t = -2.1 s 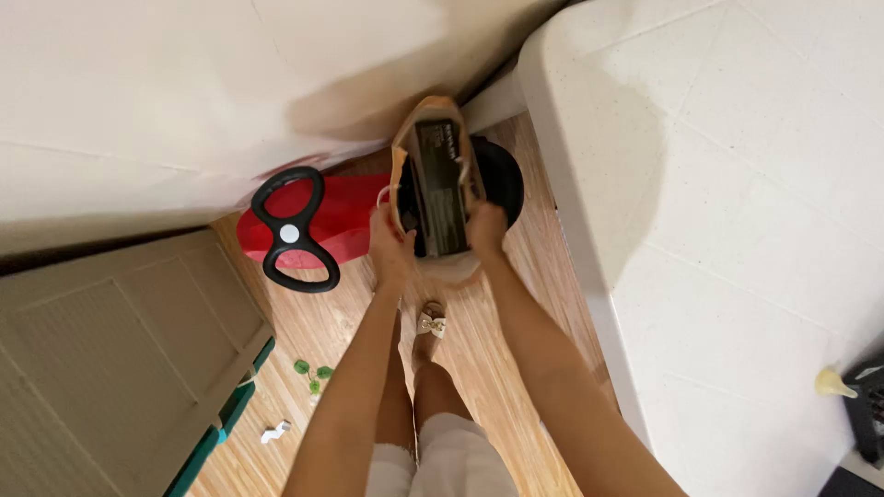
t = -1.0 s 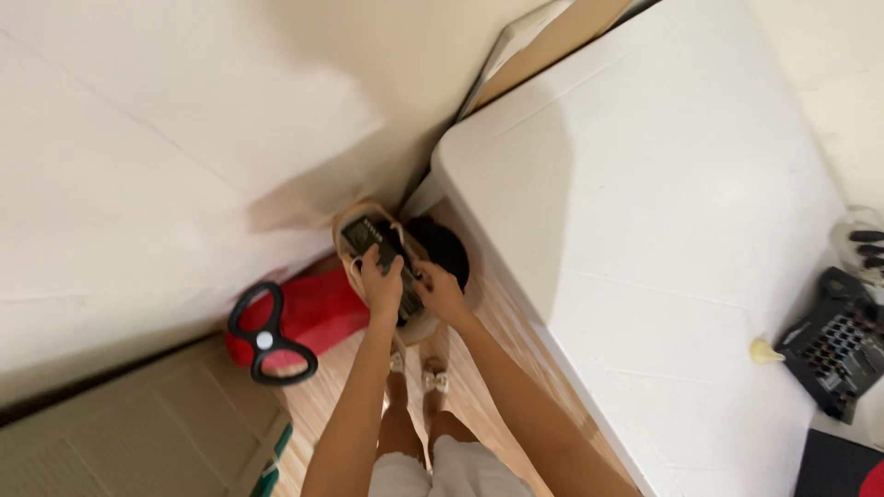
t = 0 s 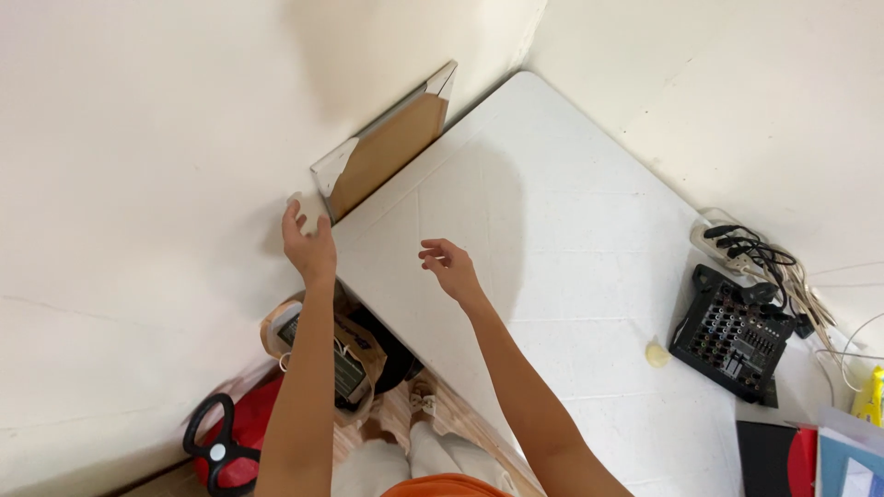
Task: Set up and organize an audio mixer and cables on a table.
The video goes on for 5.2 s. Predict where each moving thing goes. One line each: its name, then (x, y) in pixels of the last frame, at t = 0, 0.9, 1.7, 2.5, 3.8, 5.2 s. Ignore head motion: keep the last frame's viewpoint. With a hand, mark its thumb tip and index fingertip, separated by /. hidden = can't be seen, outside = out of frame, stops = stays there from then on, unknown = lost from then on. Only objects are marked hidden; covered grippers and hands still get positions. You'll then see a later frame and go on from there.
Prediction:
flat cardboard-backed frame: (387, 145) (369, 123) (364, 116) (368, 122) (326, 178) (305, 141)
left hand: (324, 217)/(295, 201) (315, 176)/(310, 173) (326, 172)/(309, 171) (332, 188)/(314, 178) (267, 237)/(263, 234) (243, 219)/(255, 217)
right hand: (428, 258)/(424, 244) (356, 118)/(365, 124) (345, 116)/(342, 127) (349, 122)/(348, 138) (298, 175)/(297, 189) (356, 42)/(378, 43)

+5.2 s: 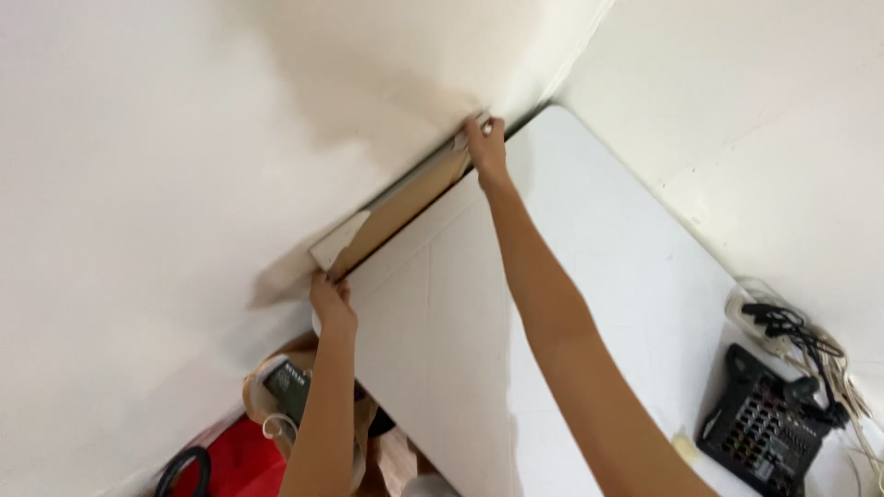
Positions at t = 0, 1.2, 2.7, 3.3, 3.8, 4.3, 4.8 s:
flat cardboard-backed frame: (401, 204) (580, 131) (571, 97) (583, 74) (583, 74) hidden hidden
left hand: (320, 271)/(330, 269) (494, 207)/(491, 206) (504, 158)/(503, 157) (492, 179)/(495, 179) (486, 272)/(487, 266) (405, 377)/(408, 359) (357, 456)/(351, 447)
right hand: (468, 114)/(484, 113) (665, 40)/(666, 33) (596, 51)/(590, 65) (609, 110)/(601, 112) (602, 296)/(592, 290) (612, 394)/(598, 379) (469, 430)/(463, 424)

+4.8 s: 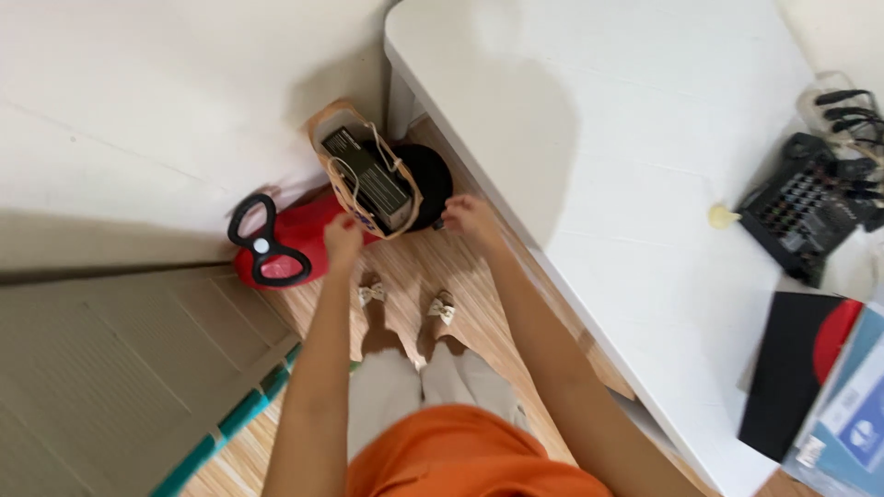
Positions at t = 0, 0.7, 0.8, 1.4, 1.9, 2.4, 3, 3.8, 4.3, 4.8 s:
brown paper shopping bag with a box inside: (363, 173) (349, 168) (426, 167) stops
red ride-on toy car: (307, 232) (307, 232) (307, 232) (355, 230) (359, 235) (378, 262) (404, 242) (459, 218) (459, 199) (470, 217)
left hand: (356, 219)/(352, 213) (367, 228)/(348, 219) (364, 236)/(343, 228) (331, 270)/(307, 260) (360, 261)/(324, 264) (407, 280)/(416, 283) (432, 270)/(431, 261) (435, 227)/(428, 217) (436, 217)/(436, 213) (440, 203)/(420, 189)
right hand: (451, 205)/(447, 203) (432, 229)/(430, 226) (429, 233)/(427, 230) (419, 255)/(419, 250) (401, 269)/(402, 261) (414, 260)/(414, 251) (456, 257)/(478, 248) (548, 226)/(571, 232) (514, 225)/(533, 214) (546, 235)/(557, 220)

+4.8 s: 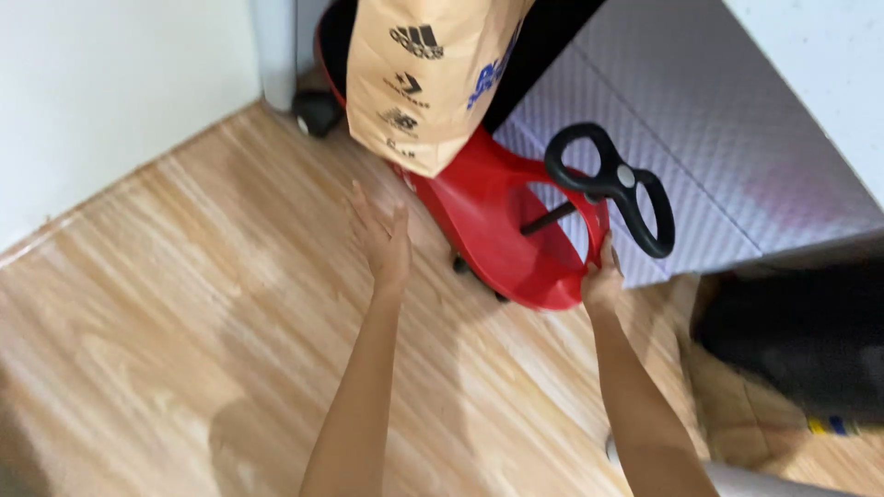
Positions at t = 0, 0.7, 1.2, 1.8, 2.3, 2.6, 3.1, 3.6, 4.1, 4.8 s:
brown paper shopping bag with a box inside: (428, 80) (474, 46) (441, 4) outside stops
red ride-on toy car: (483, 207) (499, 272) (499, 272) (485, 129) (584, 126) stops
left hand: (403, 200)/(354, 182) (354, 219)/(332, 189) (277, 224)/(261, 200) (320, 171)/(307, 145) (593, 93)/(495, 73) unknown
right hand: (592, 265)/(612, 229) (436, 166)/(487, 153) (415, 105)/(432, 97) (494, 188)/(527, 147) (635, 266)/(707, 203) unknown

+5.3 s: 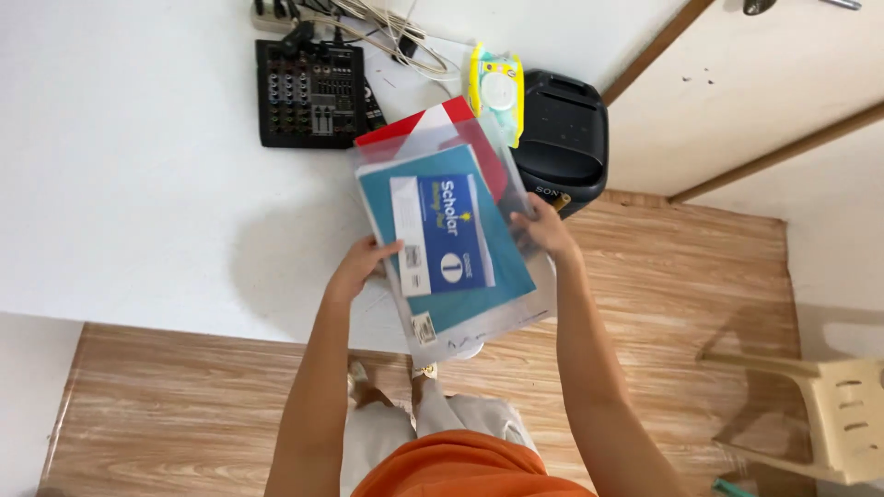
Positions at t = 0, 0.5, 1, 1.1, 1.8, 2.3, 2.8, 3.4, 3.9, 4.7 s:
clear plastic envelope with writing pad: (449, 237) (370, 245) (296, 241) (261, 255) (142, 471) outside (87, 484) (128, 372) (113, 342) (212, 202)
left hand: (402, 244)/(393, 242) (344, 276)/(335, 259) (293, 286)/(290, 271) (274, 301)/(274, 283) (181, 489)/(182, 459) outside outside/(139, 468) (173, 396)/(180, 378) (175, 357)/(180, 336) (165, 334)/(166, 307)
right hand: (512, 215)/(511, 198) (476, 194)/(477, 193) (422, 247)/(433, 253) (393, 259)/(409, 263) (297, 408)/(291, 397) (228, 490)/(232, 455) (236, 439)/(233, 417) (254, 359)/(256, 332) (210, 373)/(212, 333) (244, 193)/(243, 180)

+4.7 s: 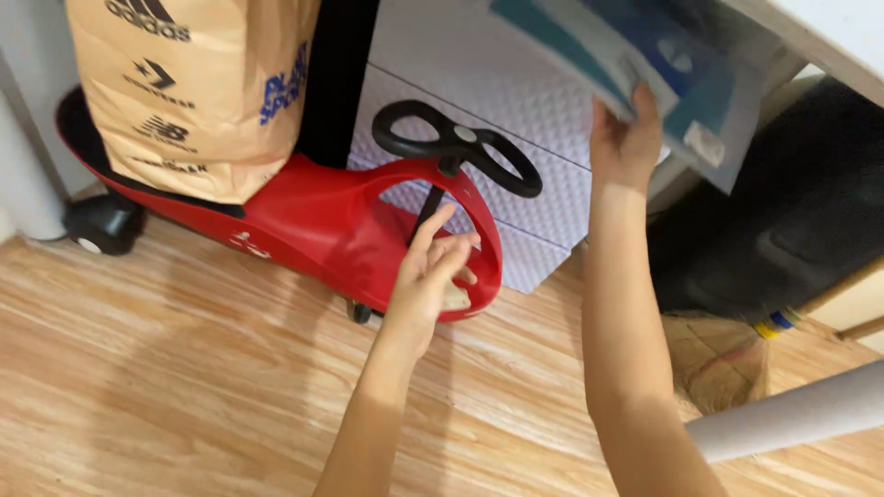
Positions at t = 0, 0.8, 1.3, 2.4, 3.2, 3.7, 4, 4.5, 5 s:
pale yellow baby bottle nipple: (454, 295) (439, 240) (437, 229) (453, 240) (435, 232) (571, 389) hidden hidden hidden
clear plastic envelope with writing pad: (642, 62) (548, 105) (615, 90) (673, 43) hidden hidden hidden hidden hidden
left hand: (465, 244)/(453, 208) (409, 198)/(420, 176) (401, 183)/(409, 149) (396, 191)/(428, 150) (368, 188)/(376, 147) (490, 265)/(457, 207) outside unknown
right hand: (645, 86)/(643, 74) (557, 151)/(575, 136) (631, 133)/(636, 114) (662, 47)/(662, 30) (593, 184)/(586, 184) (855, 285)/(815, 216) unknown

